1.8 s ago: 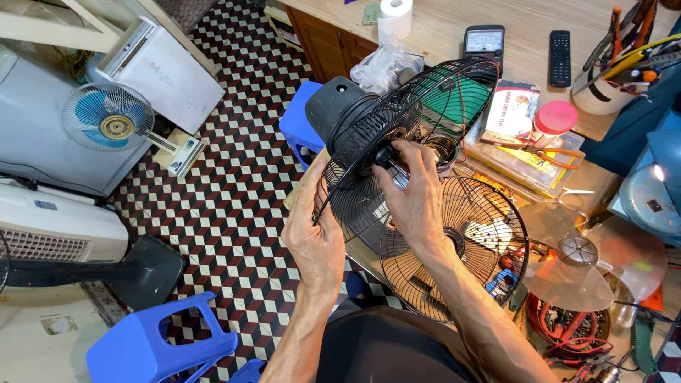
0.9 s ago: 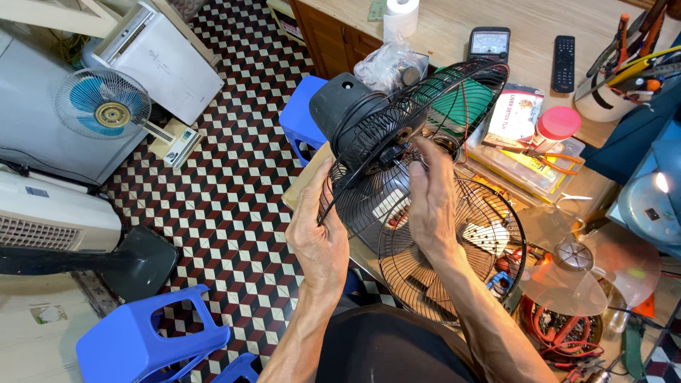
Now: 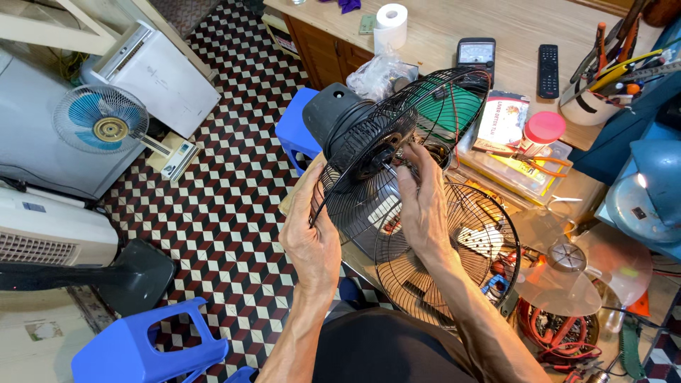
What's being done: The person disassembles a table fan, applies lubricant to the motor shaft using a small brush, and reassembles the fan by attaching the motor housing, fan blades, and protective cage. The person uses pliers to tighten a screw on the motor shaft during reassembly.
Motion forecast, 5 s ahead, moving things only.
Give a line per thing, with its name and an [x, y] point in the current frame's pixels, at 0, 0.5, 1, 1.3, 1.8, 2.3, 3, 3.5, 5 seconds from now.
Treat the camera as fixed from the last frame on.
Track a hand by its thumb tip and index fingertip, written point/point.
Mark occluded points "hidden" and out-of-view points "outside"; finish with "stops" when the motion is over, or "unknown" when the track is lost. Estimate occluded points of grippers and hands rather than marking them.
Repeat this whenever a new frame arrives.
dark grey table fan body: [340, 121] [340, 121] [340, 121] [340, 121] [340, 121] [340, 121] [340, 121] [340, 121] [319, 117]
black rear wire fan guard: [389, 143] [387, 139] [391, 134] [392, 136] [390, 136] [389, 131] [389, 129] [366, 153] [366, 153]
left hand: [324, 188]/[320, 163] [323, 186]/[319, 161] [325, 185]/[320, 159] [326, 184]/[322, 158] [326, 186]/[320, 161] [327, 187]/[321, 156] [327, 189]/[323, 156] [294, 98]/[292, 85] [314, 98]/[311, 82]
right hand: [402, 169]/[416, 142] [397, 155]/[391, 169] [370, 165]/[397, 136] [375, 161]/[407, 130] [386, 146]/[396, 147] [369, 170]/[395, 135] [383, 143]/[385, 149] [362, 179]/[386, 141] [365, 181]/[386, 154]

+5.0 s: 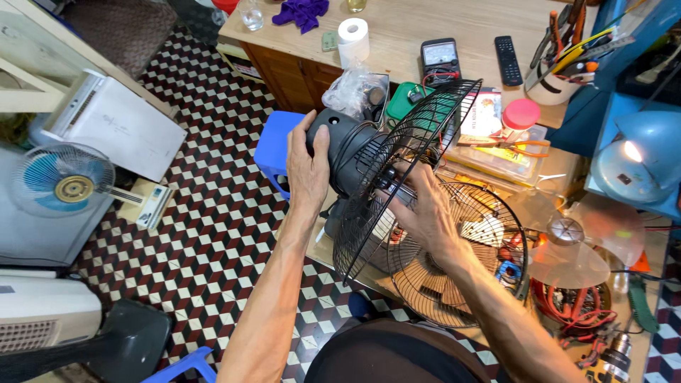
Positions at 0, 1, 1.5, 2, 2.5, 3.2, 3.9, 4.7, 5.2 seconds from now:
black plastic guard lock nut: [387, 181] [390, 182] [400, 186] [388, 184] [407, 169] [408, 164] [399, 187] stops
left hand: [320, 128]/[310, 113] [320, 125]/[312, 120] [330, 130]/[318, 125] [326, 127]/[316, 123] [316, 126]/[308, 122] [314, 126]/[306, 124] [308, 131]/[292, 118] [363, 305]/[359, 299] [387, 236]/[399, 222]
right hand: [383, 195]/[398, 166] [394, 176]/[391, 179] [403, 179]/[393, 186] [382, 202]/[400, 171] [384, 195]/[397, 163] [382, 188]/[398, 160] [400, 202]/[408, 184] [409, 213]/[409, 223] [414, 227]/[413, 232]

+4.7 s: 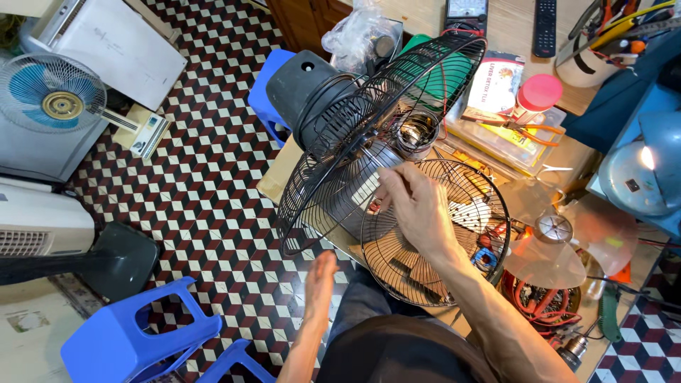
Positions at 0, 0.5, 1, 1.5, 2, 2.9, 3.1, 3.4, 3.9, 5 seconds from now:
black front wire fan guard: [434, 232] [434, 232] [434, 232] [434, 232] [441, 228] [427, 237] [450, 210] stops
left hand: [330, 257]/[329, 251] [358, 193]/[374, 180] [378, 168]/[390, 161] [379, 246]/[363, 232] [375, 240]/[374, 229] [375, 253]/[369, 242] [345, 271]/[350, 265] [249, 346]/[252, 343] outside [376, 254]/[373, 254]
right hand: [383, 172]/[383, 183] [386, 188]/[385, 193] [470, 230]/[467, 239] [455, 252]/[460, 251] [537, 281]/[539, 284] [458, 255]/[461, 244] [377, 280]/[375, 269] [298, 347]/[299, 333] outside [575, 257]/[572, 264]

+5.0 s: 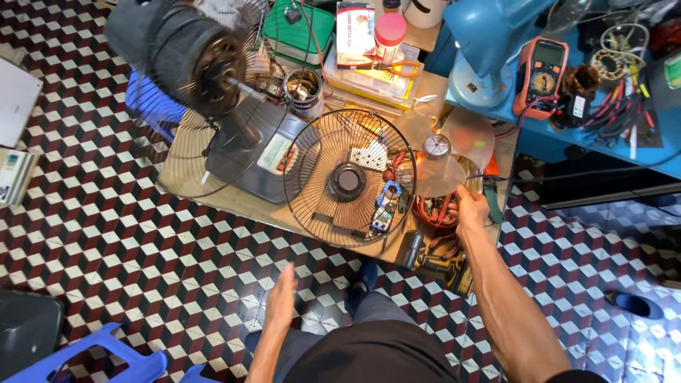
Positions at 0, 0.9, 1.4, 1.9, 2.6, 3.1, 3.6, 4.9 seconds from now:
translucent three-blade fan propeller: [436, 147] [475, 194] [378, 174] [350, 137] [366, 167] [350, 144] [297, 124] [252, 123]
left hand: [287, 268]/[290, 265] [342, 220]/[344, 212] [320, 198]/[343, 188] [299, 178]/[315, 165] [325, 241]/[308, 204] [240, 170]/[239, 153] [261, 112]/[266, 113] [253, 106]/[245, 75]
right hand: [459, 184]/[460, 189] [485, 254]/[477, 253] [437, 225]/[428, 230] [427, 169]/[427, 164] [383, 166]/[365, 169] [362, 147]/[361, 125] [296, 154]/[304, 103] [262, 144]/[264, 79]

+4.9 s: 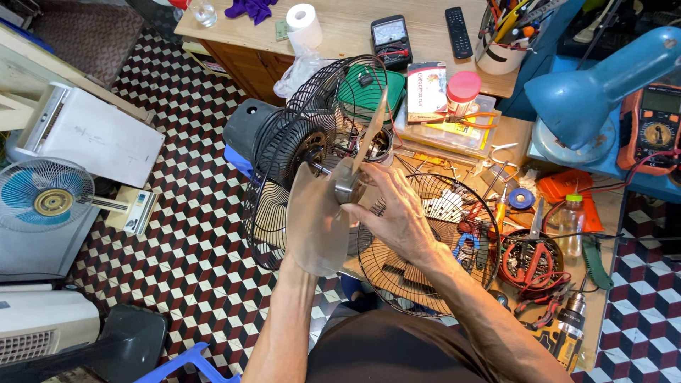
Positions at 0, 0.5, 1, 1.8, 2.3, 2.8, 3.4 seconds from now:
black front wire fan guard: [428, 245] [428, 245] [428, 245] [428, 245] [428, 245] [453, 238] [451, 241]
translucent three-blade fan propeller: [346, 181] [347, 180] [346, 181] [332, 185] [336, 165] stops
left hand: [348, 185]/[349, 161] [331, 186]/[332, 171] [212, 316]/[252, 307] [245, 139]/[221, 124] [317, 277]/[319, 273] [392, 268]/[389, 263] [387, 276]/[384, 268]
right hand: [347, 212]/[363, 163] [347, 209]/[366, 163] [342, 211]/[366, 168] [336, 213]/[364, 167] [482, 270]/[488, 262] [516, 288]/[531, 281] [520, 280]/[523, 277]

